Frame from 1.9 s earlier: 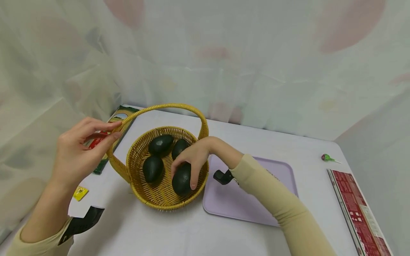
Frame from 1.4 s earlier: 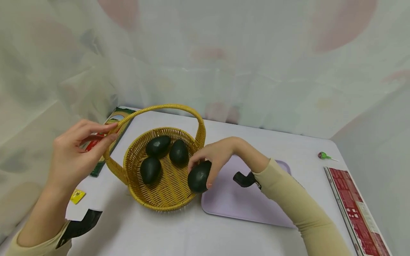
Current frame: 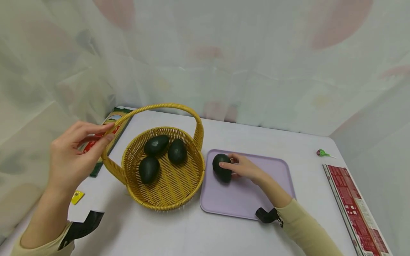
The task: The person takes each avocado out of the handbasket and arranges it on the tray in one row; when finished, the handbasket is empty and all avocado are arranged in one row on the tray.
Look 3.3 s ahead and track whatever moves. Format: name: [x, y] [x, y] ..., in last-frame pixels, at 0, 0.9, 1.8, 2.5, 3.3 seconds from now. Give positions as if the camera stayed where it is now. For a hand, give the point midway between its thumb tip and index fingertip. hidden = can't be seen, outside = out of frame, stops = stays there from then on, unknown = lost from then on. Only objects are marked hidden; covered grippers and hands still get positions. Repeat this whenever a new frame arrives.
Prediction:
right hand: [218, 165] [215, 163] [219, 159] [204, 160] [166, 160]

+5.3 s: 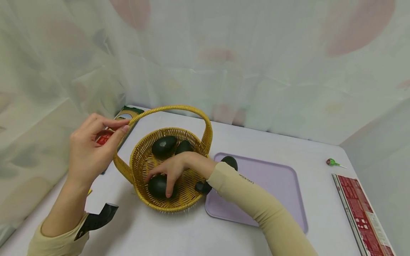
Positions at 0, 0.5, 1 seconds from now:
dark green avocado: [161, 186] [165, 182] [184, 173]
right hand: [151, 191] [155, 186] [172, 176]

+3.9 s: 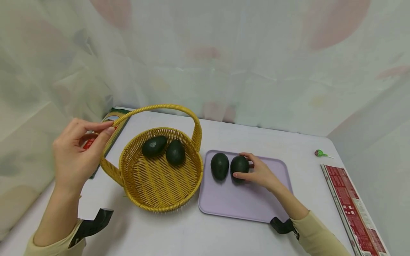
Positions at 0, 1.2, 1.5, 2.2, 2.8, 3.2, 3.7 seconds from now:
dark green avocado: [240, 169] [237, 166] [233, 166] [230, 164] [231, 162] stops
right hand: [233, 166] [236, 163] [236, 160] [224, 157] [201, 157] [179, 161] [157, 153]

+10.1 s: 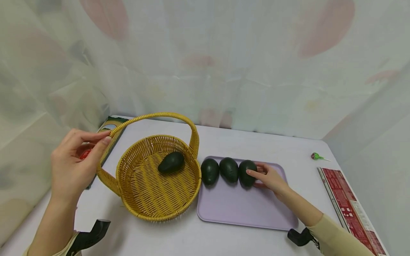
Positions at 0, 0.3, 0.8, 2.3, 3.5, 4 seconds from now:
right hand: [246, 169] [246, 169] [247, 169] [229, 162] [173, 168] [165, 161]

